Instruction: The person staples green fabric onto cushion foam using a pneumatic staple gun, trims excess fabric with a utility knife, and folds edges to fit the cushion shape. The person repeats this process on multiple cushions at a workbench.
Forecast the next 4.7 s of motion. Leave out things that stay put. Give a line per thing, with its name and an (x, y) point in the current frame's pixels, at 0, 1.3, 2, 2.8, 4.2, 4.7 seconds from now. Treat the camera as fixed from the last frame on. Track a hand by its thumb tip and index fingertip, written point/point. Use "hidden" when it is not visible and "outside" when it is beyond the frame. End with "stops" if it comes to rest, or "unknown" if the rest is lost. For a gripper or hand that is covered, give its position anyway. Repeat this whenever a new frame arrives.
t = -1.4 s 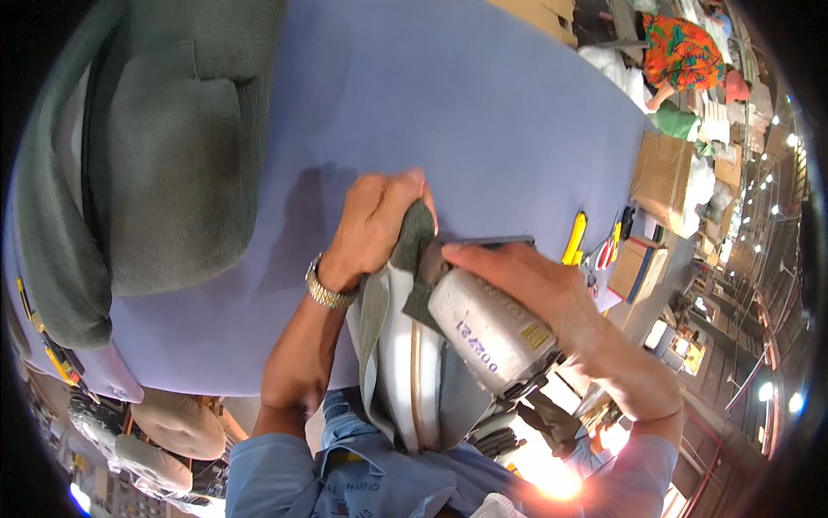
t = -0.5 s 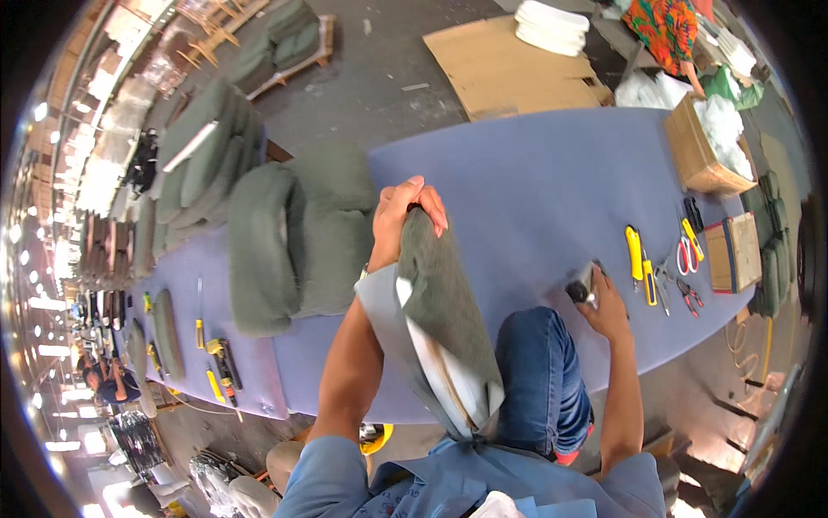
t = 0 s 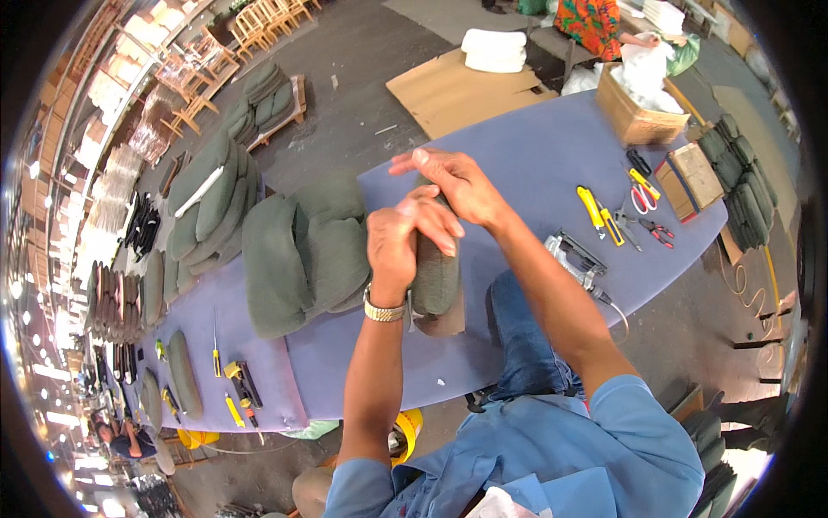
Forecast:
green fabric-covered cushion: (437, 265) (435, 253) (437, 251) (405, 248) (364, 226) (377, 319)
left hand: (399, 204)/(443, 246) (404, 223)/(383, 187) (414, 231)/(387, 195) (389, 234)/(360, 204) (392, 252)/(353, 224) (414, 345)/(350, 317)
right hand: (418, 159)/(404, 167) (702, 490)/(694, 422) outside unknown

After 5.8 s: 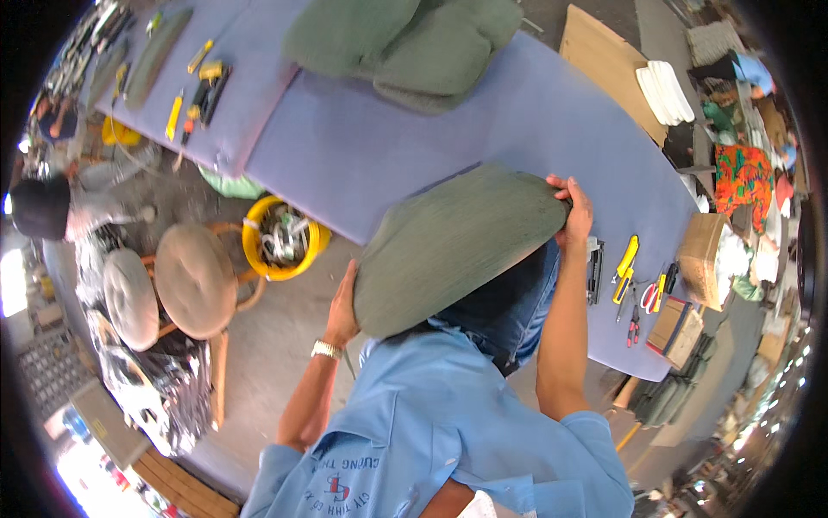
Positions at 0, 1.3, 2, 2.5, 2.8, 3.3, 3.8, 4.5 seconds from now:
green fabric-covered cushion: (455, 246) (453, 246) (445, 241) (437, 222) (456, 212) (426, 178) (449, 184) (482, 166)
left hand: (367, 299)/(353, 259) (363, 236)/(360, 242) (357, 243)/(345, 242) (427, 257)/(410, 213) (437, 245)/(453, 199) (491, 205)/(484, 181) (405, 215)/(381, 173) (463, 166)/(462, 98)
right hand: (567, 182)/(554, 192) (412, 206)/(428, 190) (408, 186)/(430, 182) (444, 171)/(458, 177) (446, 151)/(460, 157) (542, 175)/(530, 179) (554, 171)/(539, 176) (563, 193)/(540, 184)

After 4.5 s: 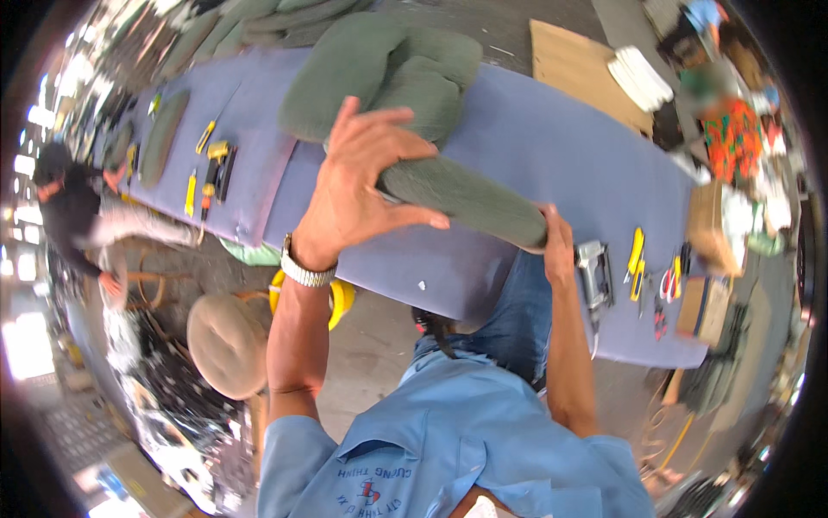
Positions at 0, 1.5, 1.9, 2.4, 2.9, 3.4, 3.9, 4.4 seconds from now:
green fabric-covered cushion: (463, 201) (407, 254) (395, 251) (398, 240) (432, 162) (388, 252) (375, 252) (413, 248)
left hand: (438, 204)/(422, 147) (452, 272)/(439, 228) (468, 264)/(435, 232) (456, 260)/(448, 222) (390, 213)/(371, 177) (349, 223)/(326, 188) (315, 192)/(337, 196) (385, 146)/(385, 153)
right hand: (548, 207)/(527, 205) (486, 262)/(474, 216) (472, 259)/(462, 223) (468, 254)/(499, 214) (554, 164)/(539, 139) (422, 239)/(430, 208) (383, 238)/(406, 236) (422, 199)/(456, 210)

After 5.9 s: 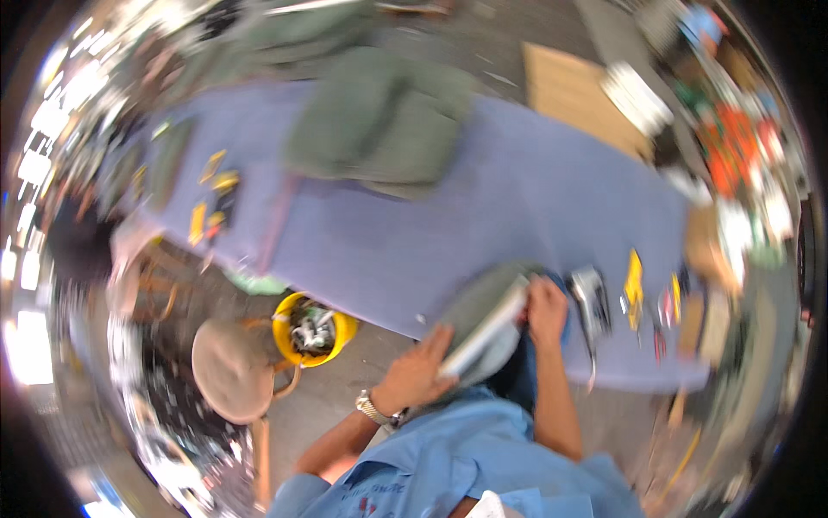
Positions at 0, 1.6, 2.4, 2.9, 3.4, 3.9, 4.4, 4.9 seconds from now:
green fabric-covered cushion: (481, 330) (471, 332) (479, 338) (495, 340) (498, 340) (489, 330) (490, 326) (482, 330)
silver pneumatic staple gun: (589, 303) (589, 303) (589, 303) (587, 292) (600, 308) (558, 328) (558, 322) (551, 321)
left hand: (455, 378)/(448, 324) (524, 251)/(527, 252) (527, 294)/(530, 264) (527, 312)/(530, 269) (525, 310)/(525, 269) (517, 314)/(524, 269) stops
right hand: (535, 280)/(531, 299) (525, 290)/(518, 307) (534, 297)/(522, 311) (578, 302)/(596, 294) (585, 316)/(595, 289) (548, 348)/(559, 302) (546, 337)/(554, 294) (540, 339)/(555, 293)

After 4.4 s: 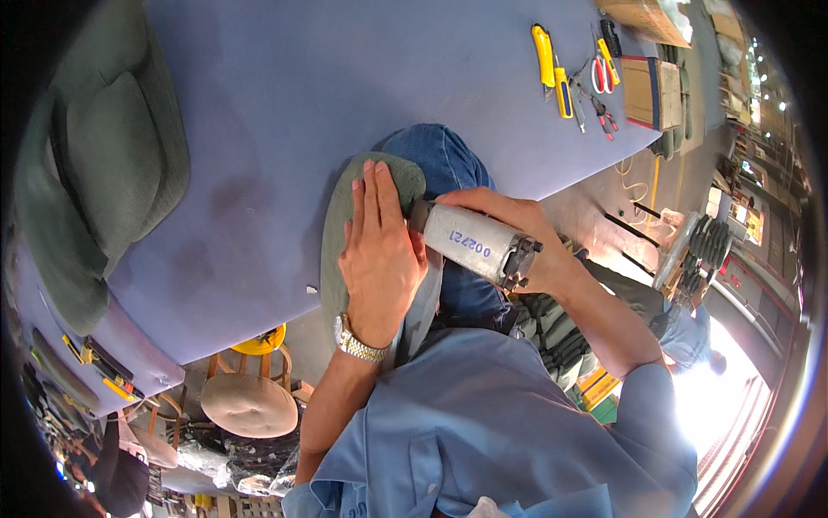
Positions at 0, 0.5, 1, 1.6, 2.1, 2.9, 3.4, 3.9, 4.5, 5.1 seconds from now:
green fabric-covered cushion: (386, 259) (381, 277) (381, 273) (387, 281) (390, 270) (413, 355) (384, 314) (383, 311) (388, 303) (387, 299)
silver pneumatic staple gun: (476, 243) (465, 249) (462, 247) (510, 200) (514, 147) stops
yellow utility knife: (543, 57) (543, 57) (543, 57) (543, 57) (543, 57) (352, 198) (344, 272) (390, 294) (399, 267) (395, 264)
left hand: (405, 232)/(377, 165) (399, 230)/(366, 165) (398, 236)/(368, 171) (398, 214)/(351, 169) (398, 222)/(355, 178) (394, 214)/(378, 144) (354, 286)/(336, 243) (384, 306)/(376, 264) (393, 294)/(382, 246) (393, 292)/(377, 244)
right hand: (469, 275)/(445, 202) (463, 273)/(447, 210) (463, 277)/(443, 214) (501, 218)/(506, 160) (521, 85)/(533, 72) (440, 195)/(417, 176) (401, 243)/(414, 242) (402, 208)/(400, 228) stops

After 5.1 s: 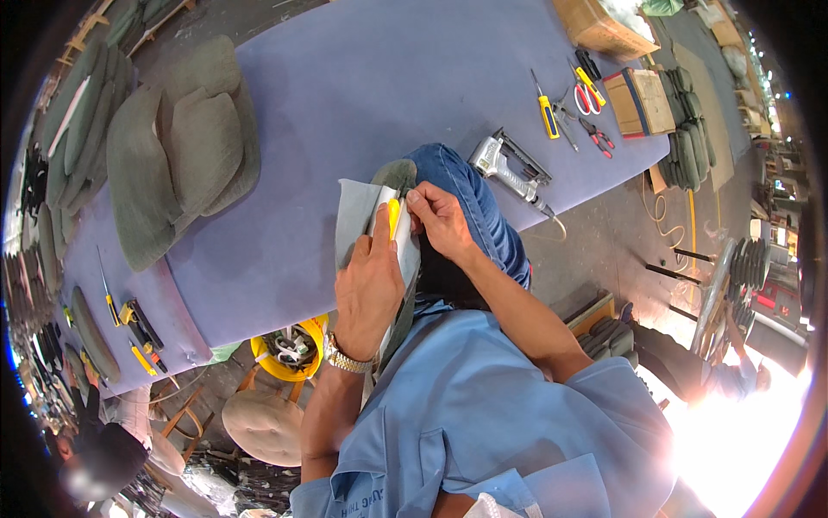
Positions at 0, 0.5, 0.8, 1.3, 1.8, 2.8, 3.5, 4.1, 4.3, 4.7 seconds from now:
yellow utility knife: (392, 218) (396, 223) (389, 231) (380, 239) (382, 237) (393, 226) (394, 219) (397, 223) (394, 227) (390, 235)
left hand: (392, 245)/(381, 205) (394, 252)/(384, 211) (389, 257)/(378, 217) (380, 260)/(369, 224) (381, 258)/(366, 224) (387, 253)/(376, 213) (391, 247)/(383, 206) (394, 250)/(388, 206) (391, 258)/(382, 215) (389, 256)/(380, 219)
right hand: (409, 193)/(409, 211) (413, 193)/(412, 210) (417, 196)/(414, 212) (423, 199)/(433, 207) (401, 200)/(413, 209) (407, 199)/(414, 213) (408, 197)/(416, 212) (414, 197)/(425, 211) stops

